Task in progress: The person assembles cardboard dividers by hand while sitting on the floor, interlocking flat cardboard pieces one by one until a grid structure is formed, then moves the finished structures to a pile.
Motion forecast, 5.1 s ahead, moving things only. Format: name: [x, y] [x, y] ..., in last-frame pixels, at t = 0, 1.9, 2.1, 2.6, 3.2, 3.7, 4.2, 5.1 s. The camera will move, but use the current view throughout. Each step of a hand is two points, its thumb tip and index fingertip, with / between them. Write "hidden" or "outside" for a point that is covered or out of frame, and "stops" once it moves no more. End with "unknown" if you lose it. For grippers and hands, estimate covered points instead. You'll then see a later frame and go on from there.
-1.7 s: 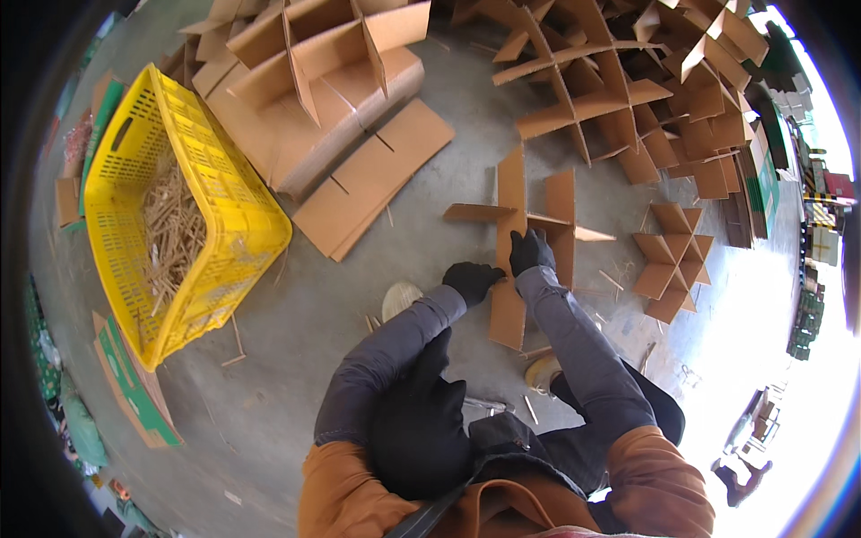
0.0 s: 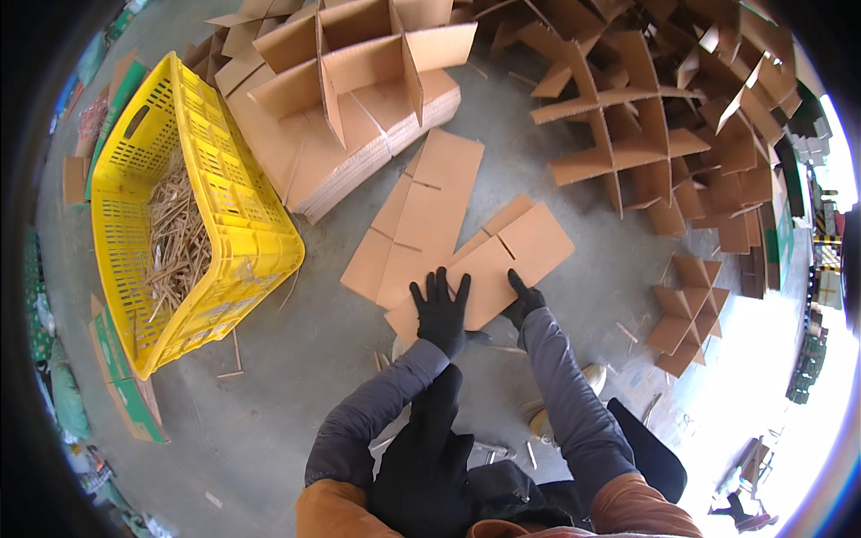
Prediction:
cardboard divider grid: [495, 262] [614, 289] [621, 253] [542, 283] [586, 296] [586, 296] [586, 296] [589, 304]
slotted cardboard strip: [430, 218] [462, 235] [475, 313] [507, 332] [518, 329] stops
slotted cardboard strip: [383, 235] [383, 235] [383, 235] [383, 235] [412, 232] [404, 242] [496, 254] [573, 300]
left hand: [478, 330]/[465, 273] [452, 225]/[441, 215] [505, 308]/[514, 297] [518, 323]/[519, 311] [394, 273]/[363, 252] [375, 280]/[333, 262] [415, 316]/[416, 303] [500, 340]/[519, 262]
right hand: [504, 283]/[513, 261] [587, 348]/[596, 339] [589, 319]/[601, 308] [527, 335]/[533, 331] [531, 321]/[541, 312] [487, 291]/[496, 279] [505, 276]/[502, 257] [571, 275]/[578, 267]

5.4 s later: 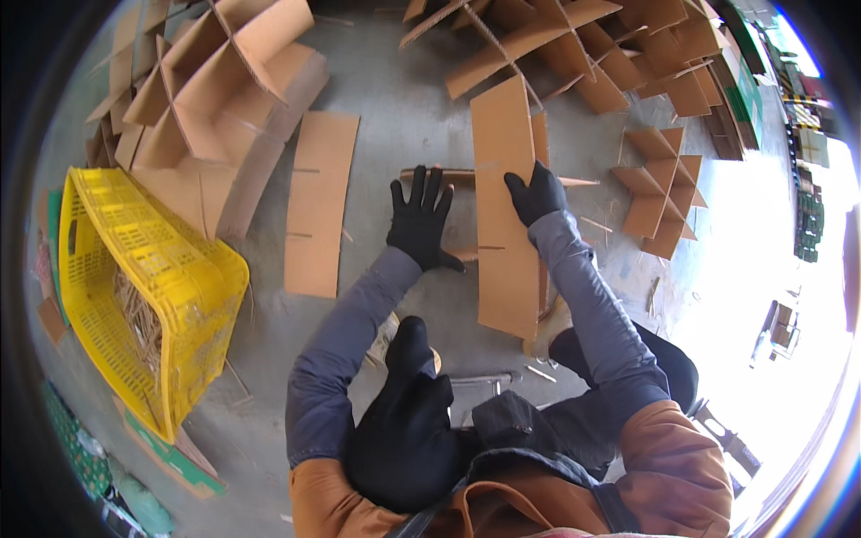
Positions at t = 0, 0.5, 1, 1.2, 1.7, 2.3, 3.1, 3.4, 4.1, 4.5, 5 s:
cardboard divider grid: [525, 213] [516, 208] [502, 218] [510, 215] [517, 225] [513, 225] [517, 223] [502, 221] hidden hidden hidden
slotted cardboard strip: [465, 256] [464, 258] [497, 253] [507, 252] [502, 265] [501, 272] [507, 266] [503, 266] hidden hidden hidden
slotted cardboard strip: [506, 208] [494, 221] [474, 221] [481, 219] [487, 229] [489, 228] [486, 233] [471, 233] hidden hidden hidden
cardboard divider grid: [215, 74] [215, 74] [215, 74] [215, 74] [215, 74] [215, 74] [215, 74] [215, 74] [215, 74] [229, 73] [239, 61]
tied bundle of flat cardboard strips: [222, 155] [222, 155] [222, 155] [222, 155] [222, 155] [222, 155] [222, 155] [222, 155] [222, 155] [222, 155] [224, 134]
left hand: [460, 265]/[450, 184] [459, 264]/[452, 191] [439, 204]/[445, 165] [457, 186]/[465, 166] [454, 206]/[466, 195] [450, 211]/[463, 200] [440, 217]/[434, 186] [181, 289]/[145, 299] [172, 296]/[170, 304] [174, 305]/[170, 312] [174, 296]/[169, 303]
right hand: [510, 173]/[521, 165] [491, 190]/[504, 184] [460, 208]/[470, 207] [478, 201]/[492, 184] [496, 206]/[504, 190] [496, 214]/[505, 199] [473, 208]/[497, 172] [488, 254]/[495, 245] [184, 80]/[187, 66] [242, 130]/[255, 116] [243, 125]/[258, 95]

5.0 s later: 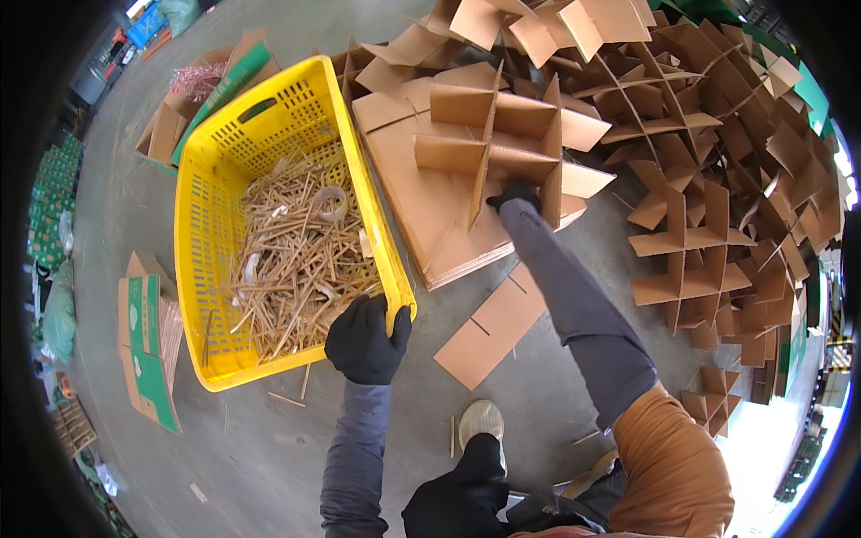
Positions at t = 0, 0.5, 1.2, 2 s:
cardboard divider grid: [511, 145] [522, 98] [521, 35] [521, 35]
tied bundle of flat cardboard strips: [455, 188] [470, 165] [613, 398] [640, 443]
left hand: [405, 305]/[385, 303] [405, 307]/[382, 314] [399, 275]/[374, 263] [572, 458]/[594, 457]
right hand: [488, 202]/[509, 188] [514, 149]/[519, 147] [691, 408]/[693, 403] [719, 473]/[716, 470]

